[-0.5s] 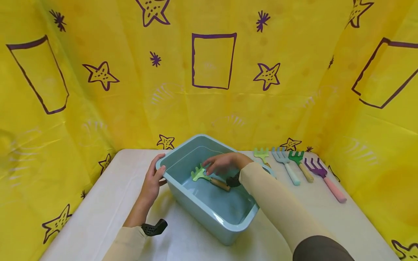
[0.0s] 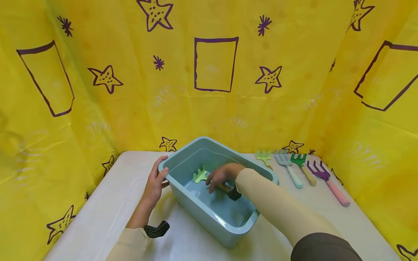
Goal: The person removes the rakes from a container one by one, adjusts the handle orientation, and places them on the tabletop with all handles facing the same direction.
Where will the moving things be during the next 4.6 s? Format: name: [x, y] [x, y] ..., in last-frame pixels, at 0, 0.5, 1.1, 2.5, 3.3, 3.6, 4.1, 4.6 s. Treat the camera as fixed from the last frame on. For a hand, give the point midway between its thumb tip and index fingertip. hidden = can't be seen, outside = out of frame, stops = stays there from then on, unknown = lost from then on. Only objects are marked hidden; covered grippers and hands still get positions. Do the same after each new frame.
light green rake with wooden handle: [212, 181] [208, 182] [206, 183] [200, 159] [239, 146] [253, 148] [277, 156] [296, 176]
right hand: [205, 190] [203, 187] [206, 186] [206, 165] [242, 154] [256, 156] [281, 164] [300, 185]

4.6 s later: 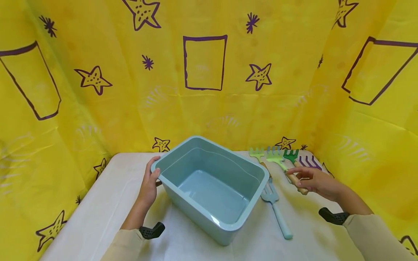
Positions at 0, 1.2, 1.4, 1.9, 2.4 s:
light green rake with wooden handle: [287, 172] [320, 206] [325, 205] [325, 201] [322, 195]
right hand: [292, 180] [325, 215] [327, 215] [330, 210] [327, 204]

